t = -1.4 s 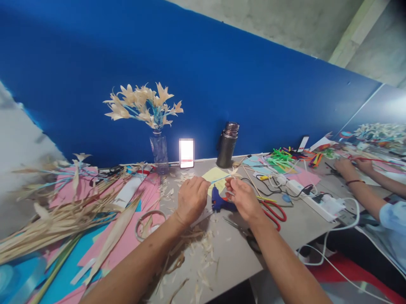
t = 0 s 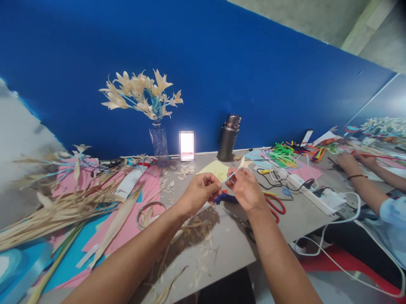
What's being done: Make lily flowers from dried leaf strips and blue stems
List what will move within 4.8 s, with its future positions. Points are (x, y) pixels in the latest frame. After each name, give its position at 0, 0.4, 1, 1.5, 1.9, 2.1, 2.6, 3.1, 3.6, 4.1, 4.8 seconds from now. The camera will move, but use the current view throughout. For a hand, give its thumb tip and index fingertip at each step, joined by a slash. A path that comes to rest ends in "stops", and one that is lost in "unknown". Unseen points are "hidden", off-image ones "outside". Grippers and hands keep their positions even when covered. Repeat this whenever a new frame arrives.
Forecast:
dried-leaf lily on blue stem: (230, 177) (231, 183) (233, 177) (236, 178) (236, 179) (237, 178) stops
left hand: (224, 186)/(219, 188) (229, 192)/(223, 195) (229, 190)/(221, 192) (224, 189)/(221, 190) (222, 186)/(222, 178) (218, 182)/(219, 185) (218, 182)/(222, 182) (220, 187)/(223, 190) (221, 184)/(223, 188) stops
right hand: (236, 171)/(237, 173) (241, 175)/(241, 177) (242, 174)/(236, 171) (236, 175)/(235, 176) (237, 177)/(236, 178) (240, 177)/(239, 178) (242, 178)/(240, 179) (242, 175)/(241, 177) (242, 173)/(241, 176) (240, 173)/(240, 177) (247, 175)/(248, 179)

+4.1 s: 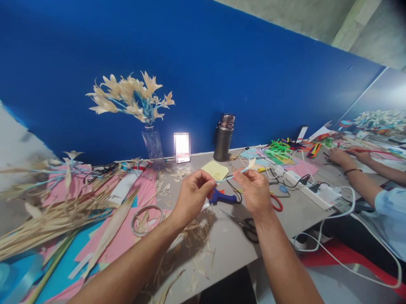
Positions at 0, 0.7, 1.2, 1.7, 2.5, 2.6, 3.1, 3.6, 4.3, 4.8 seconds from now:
dried-leaf lily on blue stem: (233, 176) (234, 177) (236, 177) (236, 178) (238, 178) (237, 178) (233, 177) (230, 172) (238, 184) (234, 184)
left hand: (218, 181)/(214, 185) (222, 183)/(216, 187) (224, 187)/(219, 190) (217, 188)/(222, 191) (228, 191)/(224, 192) (227, 190)/(222, 191) (219, 187)/(217, 190) (217, 183)/(215, 185) (223, 192)/(222, 188) (221, 190)/(215, 183)
right hand: (234, 173)/(234, 177) (241, 174)/(242, 179) (241, 172)/(239, 174) (243, 173)/(241, 174) (245, 173)/(243, 174) (244, 172)/(242, 175) (240, 173)/(238, 173) (232, 188)/(230, 186) (241, 181)/(239, 183) (236, 182)/(233, 185)

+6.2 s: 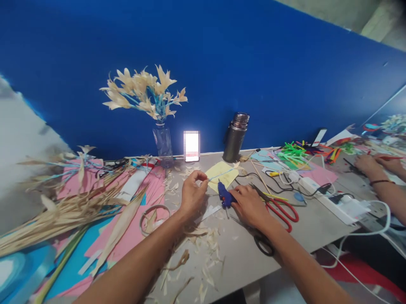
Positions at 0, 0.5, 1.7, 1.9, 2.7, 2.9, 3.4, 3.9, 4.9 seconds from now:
blue hot glue gun: (225, 196) (237, 200) (231, 192) (233, 192) (233, 192) (233, 193) (232, 200) (232, 205) (232, 205)
dried-leaf lily on blue stem: (221, 174) (219, 183) (225, 175) (226, 175) (226, 177) (226, 177) (221, 172) (239, 178) (240, 183)
left hand: (207, 180)/(208, 179) (204, 184)/(207, 178) (213, 181)/(208, 176) (212, 182)/(208, 176) (211, 182)/(208, 178) (211, 183)/(208, 179) (210, 180)/(205, 175) (225, 186)/(221, 182) (225, 188)/(225, 190)
right hand: (234, 202)/(230, 194) (248, 208)/(241, 199) (237, 201)/(232, 200) (238, 202)/(232, 199) (237, 203)/(233, 205) (234, 202)/(231, 201) (238, 209)/(233, 203) (239, 175)/(238, 181) (240, 179)/(242, 189)

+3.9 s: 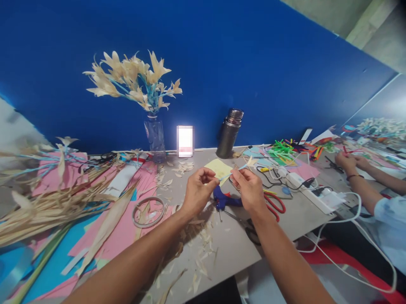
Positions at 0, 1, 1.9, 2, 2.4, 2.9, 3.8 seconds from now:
dried-leaf lily on blue stem: (232, 173) (234, 177) (234, 178) (234, 178) (234, 178) (233, 180) (233, 185)
left hand: (219, 180)/(214, 177) (219, 182)/(219, 184) (218, 187)/(217, 180) (218, 187)/(217, 178) (219, 186)/(222, 188) (221, 186)/(219, 188) (223, 203)/(225, 196)
right hand: (232, 170)/(232, 176) (233, 174)/(235, 184) (235, 172)/(237, 184) (235, 172)/(237, 184) (234, 173)/(237, 185) (232, 177)/(234, 188) (234, 181)/(236, 189)

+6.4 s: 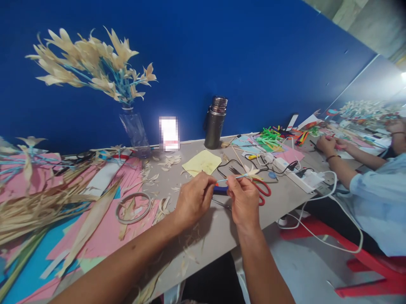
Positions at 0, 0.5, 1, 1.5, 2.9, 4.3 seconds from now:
dried-leaf lily on blue stem: (233, 177) (238, 181) (237, 182) (239, 183) (217, 183) (159, 190)
left hand: (214, 184)/(217, 187) (221, 191)/(213, 191) (220, 187)/(217, 190) (225, 198)/(220, 197) (205, 208)/(200, 207) (152, 202)/(160, 210)
right hand: (230, 176)/(229, 182) (234, 182)/(231, 184) (228, 183)/(226, 182) (234, 185)/(232, 188) unknown

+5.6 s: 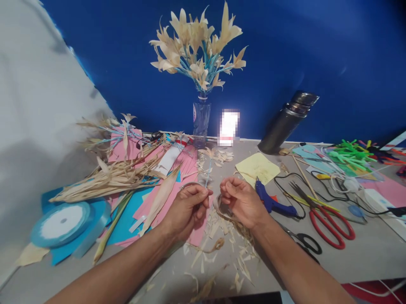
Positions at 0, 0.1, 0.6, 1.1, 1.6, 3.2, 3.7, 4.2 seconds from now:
dried-leaf lily on blue stem: (209, 176) (209, 174) (212, 176) (226, 188) (228, 187) (222, 179) (233, 180) (234, 183)
left hand: (211, 191)/(209, 195) (211, 191)/(209, 195) (212, 189)/(207, 198) (220, 204)/(214, 211) (222, 206)/(216, 214) (219, 197)/(211, 206) unknown
right hand: (225, 184)/(225, 187) (228, 182)/(226, 188) (229, 183)/(232, 176) (224, 190)/(222, 188) (222, 192)/(224, 195) (229, 182)/(224, 181) (225, 186)/(228, 187) (228, 182)/(229, 189)

